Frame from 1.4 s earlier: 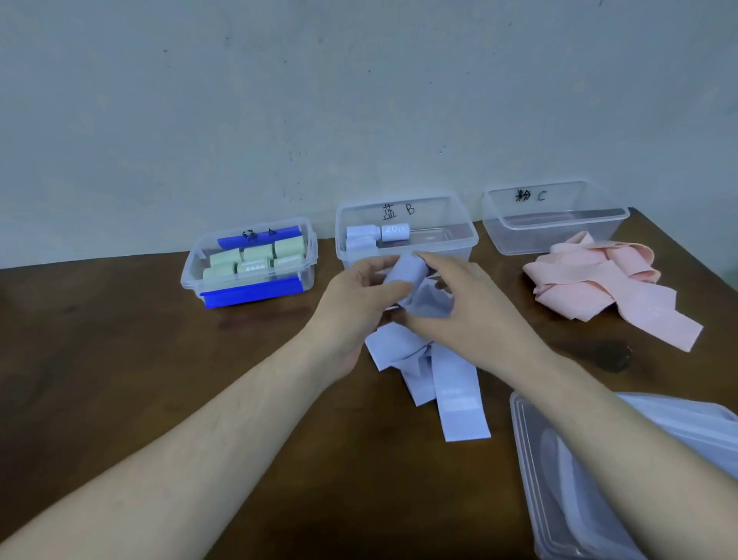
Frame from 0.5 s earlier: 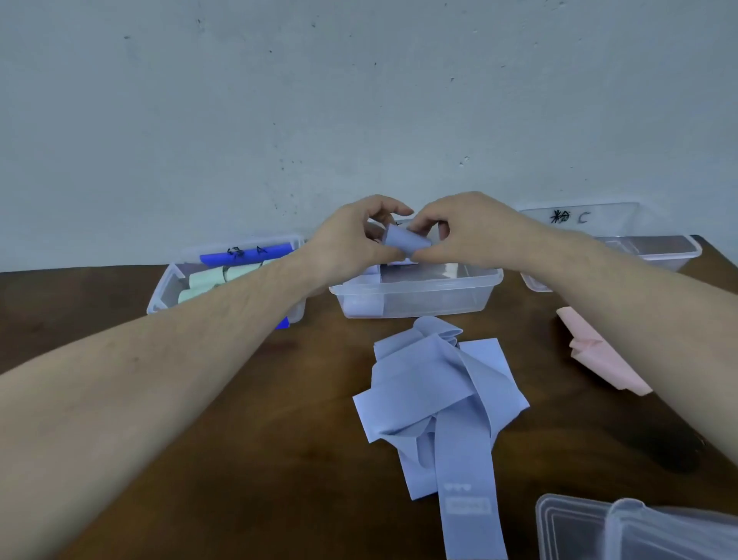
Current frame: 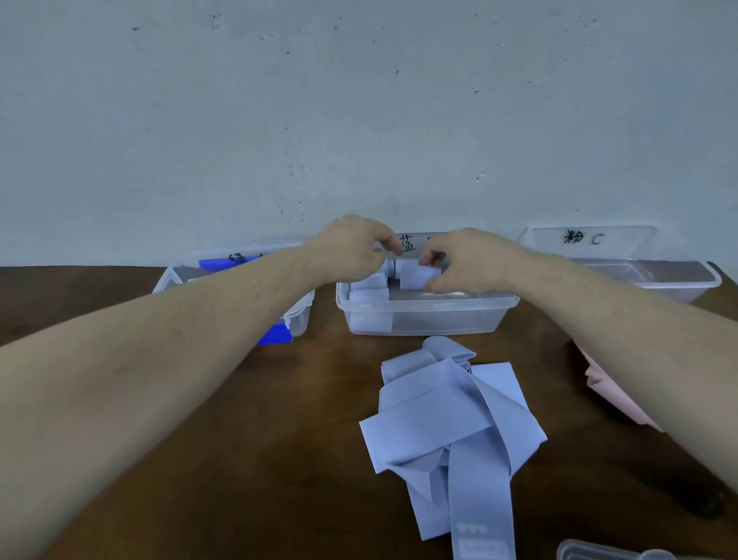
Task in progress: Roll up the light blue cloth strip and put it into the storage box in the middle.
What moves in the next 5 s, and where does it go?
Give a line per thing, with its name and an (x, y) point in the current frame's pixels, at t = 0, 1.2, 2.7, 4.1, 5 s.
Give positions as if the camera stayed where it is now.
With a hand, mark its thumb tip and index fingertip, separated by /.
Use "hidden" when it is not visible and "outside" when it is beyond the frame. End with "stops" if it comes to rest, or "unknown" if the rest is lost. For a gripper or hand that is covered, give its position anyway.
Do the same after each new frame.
light blue cloth strip: (427, 420) (427, 420) (427, 420) (323, 429) (238, 426)
left hand: (373, 247)/(402, 248) (380, 262)/(400, 270) (434, 357)/(437, 355) (227, 431)/(252, 422) (50, 412)/(107, 382)
right hand: (427, 283)/(421, 268) (411, 287)/(413, 271) (501, 361)/(542, 364) (366, 494)/(392, 514) (223, 496)/(239, 405)

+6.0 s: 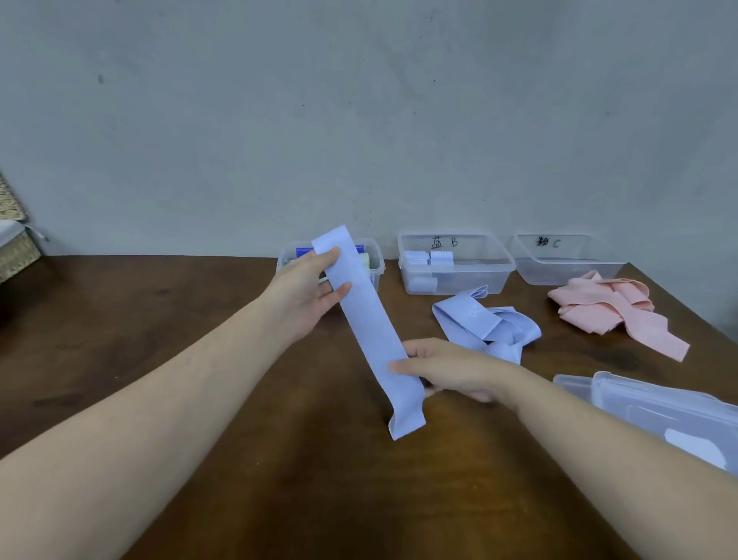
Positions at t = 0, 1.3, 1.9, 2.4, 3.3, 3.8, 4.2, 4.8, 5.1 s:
light blue cloth strip: (371, 329) (396, 393) (396, 391) (393, 394) (392, 397) (392, 395) (392, 393) (391, 386) (391, 384)
left hand: (341, 253)/(343, 251) (385, 392)/(393, 389) (389, 480)/(394, 473) (386, 483)/(392, 478) (389, 479)/(393, 475) (389, 477)/(396, 472) (388, 461)/(390, 464) (391, 464)/(390, 455) (387, 452)/(391, 445)
right hand: (387, 361)/(379, 365) (410, 436)/(401, 416) (416, 477)/(405, 470) (409, 480)/(404, 480) (410, 482)/(405, 485) (413, 480)/(399, 472) (410, 467)/(404, 466) (408, 458)/(398, 453) (406, 461)/(398, 447)

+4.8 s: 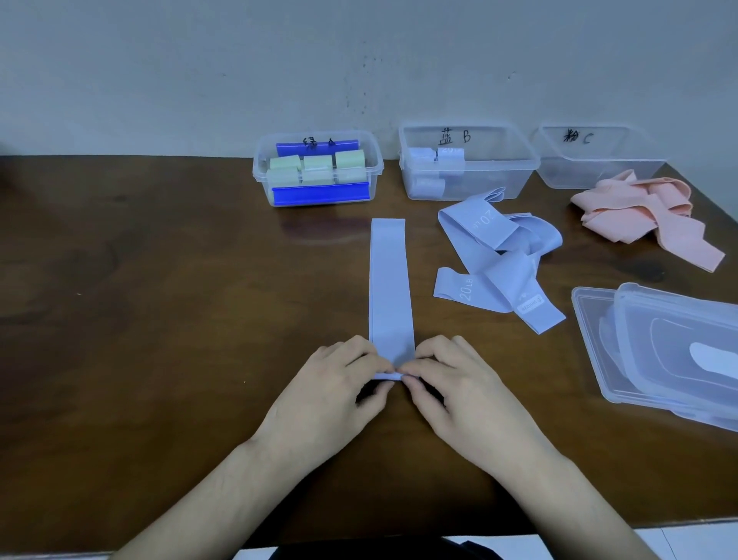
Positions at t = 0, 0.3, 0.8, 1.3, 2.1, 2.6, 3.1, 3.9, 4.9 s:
light blue cloth strip: (391, 301) (391, 299) (392, 298) (391, 321) (390, 314) (392, 323) (391, 319) (391, 308) (391, 324)
left hand: (391, 381)/(390, 373) (386, 370)/(391, 363) (383, 373)/(390, 361) (390, 397)/(392, 389) (390, 386)/(393, 374) (392, 396)/(397, 389) (388, 389)/(392, 376) (383, 369)/(389, 341) (383, 387)/(389, 368)
right hand: (409, 376)/(398, 370) (407, 379)/(399, 364) (405, 371)/(396, 356) (411, 406)/(404, 386) (405, 393)/(402, 370) (409, 402)/(402, 382) (408, 399)/(403, 369) (410, 377)/(404, 355) (412, 381)/(401, 368)

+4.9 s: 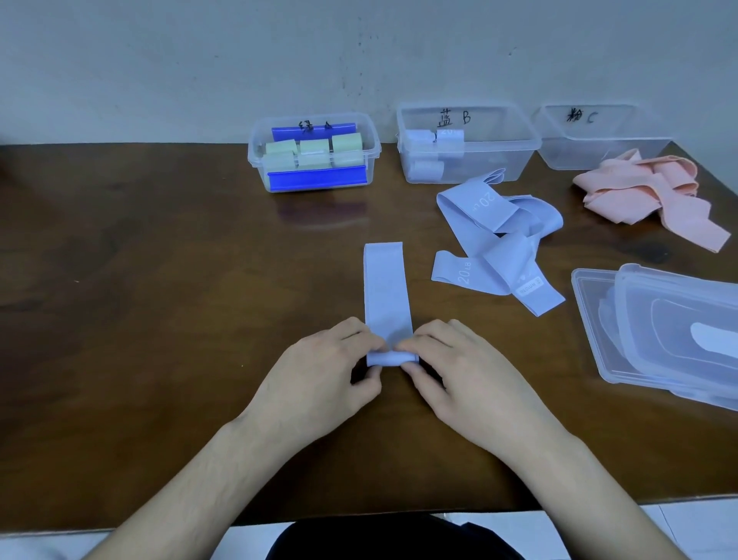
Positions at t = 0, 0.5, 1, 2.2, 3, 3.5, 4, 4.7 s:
light blue cloth strip: (387, 307) (390, 323) (389, 317) (388, 304) (385, 309) (380, 324) (380, 318) (385, 337)
left hand: (379, 370)/(385, 351) (385, 378)/(393, 354) (379, 373)/(387, 356) (370, 348)/(380, 333) (374, 348)/(379, 329) (376, 360)/(380, 334) (367, 346)/(376, 328) (373, 364)/(381, 346)
right hand: (409, 363)/(398, 350) (411, 383)/(397, 367) (408, 372)/(400, 345) (404, 349)/(394, 326) (395, 346)/(388, 326) (396, 358)/(386, 340) (391, 351)/(381, 326) (392, 358)/(383, 341)

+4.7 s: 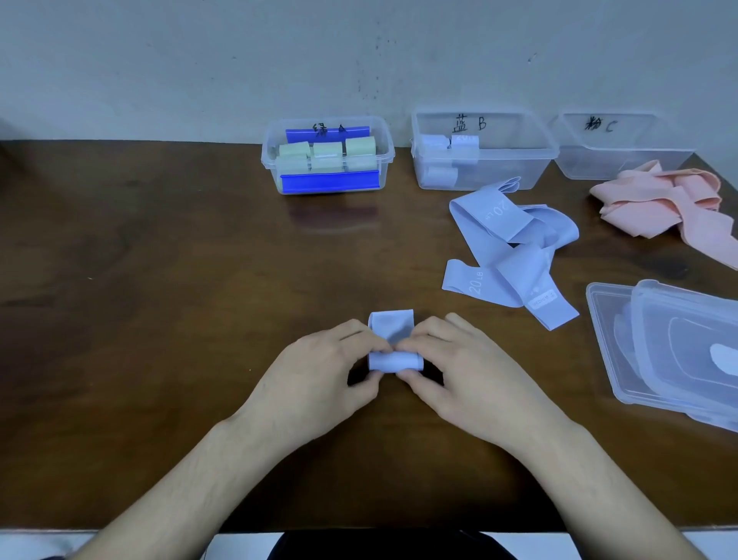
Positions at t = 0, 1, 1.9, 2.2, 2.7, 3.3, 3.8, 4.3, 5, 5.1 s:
light blue cloth strip: (394, 346) (398, 354) (399, 336) (400, 319) (430, 345) (482, 296) (511, 236) (531, 167) (500, 111) (491, 122)
left hand: (381, 374)/(391, 355) (385, 369)/(392, 348) (378, 348)/(388, 313) (401, 319)/(407, 306) (438, 340)/(450, 328) (478, 311)/(471, 291) (494, 246)/(487, 231) (510, 190)/(502, 167) (458, 92)/(465, 93) (451, 111)/(461, 113)
right hand: (401, 369)/(392, 351) (406, 372)/(400, 343) (407, 352)/(399, 314) (404, 341)/(413, 294) (416, 371)/(407, 298) (455, 317)/(467, 263) (498, 266)/(502, 212) (526, 185)/(512, 164) (501, 125)/(494, 119) (493, 136)/(488, 131)

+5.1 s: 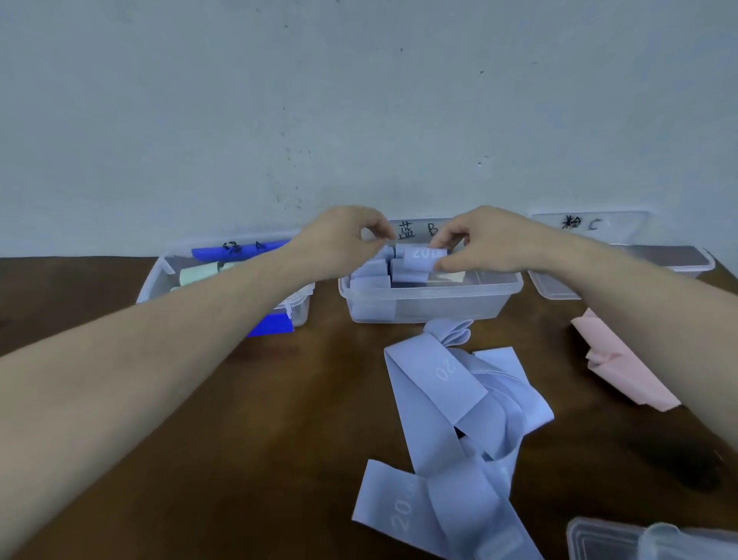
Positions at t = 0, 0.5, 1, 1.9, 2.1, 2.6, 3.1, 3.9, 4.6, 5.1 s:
light blue cloth strip: (424, 257) (412, 282) (410, 281) (410, 274) stops
light blue cloth strip: (435, 380) (435, 380) (435, 380) (435, 380) (435, 380) (435, 380) (429, 383) (258, 547) (207, 458) (268, 477)
left hand: (379, 234)/(394, 235) (381, 253)/(409, 263) (385, 257)/(409, 261) (400, 261)/(419, 260) (405, 283)/(429, 280) (430, 426)/(448, 402) (406, 496)/(427, 468) outside/(228, 531) (118, 362)/(131, 317) (251, 355)/(269, 345)
right hand: (436, 265)/(430, 255) (421, 289)/(415, 283) (423, 289)/(415, 279) (432, 256)/(430, 264) (459, 267)/(463, 280) (486, 418)/(457, 383) (470, 392)/(449, 387) (223, 461)/(201, 500) outside (256, 559)/(250, 555)

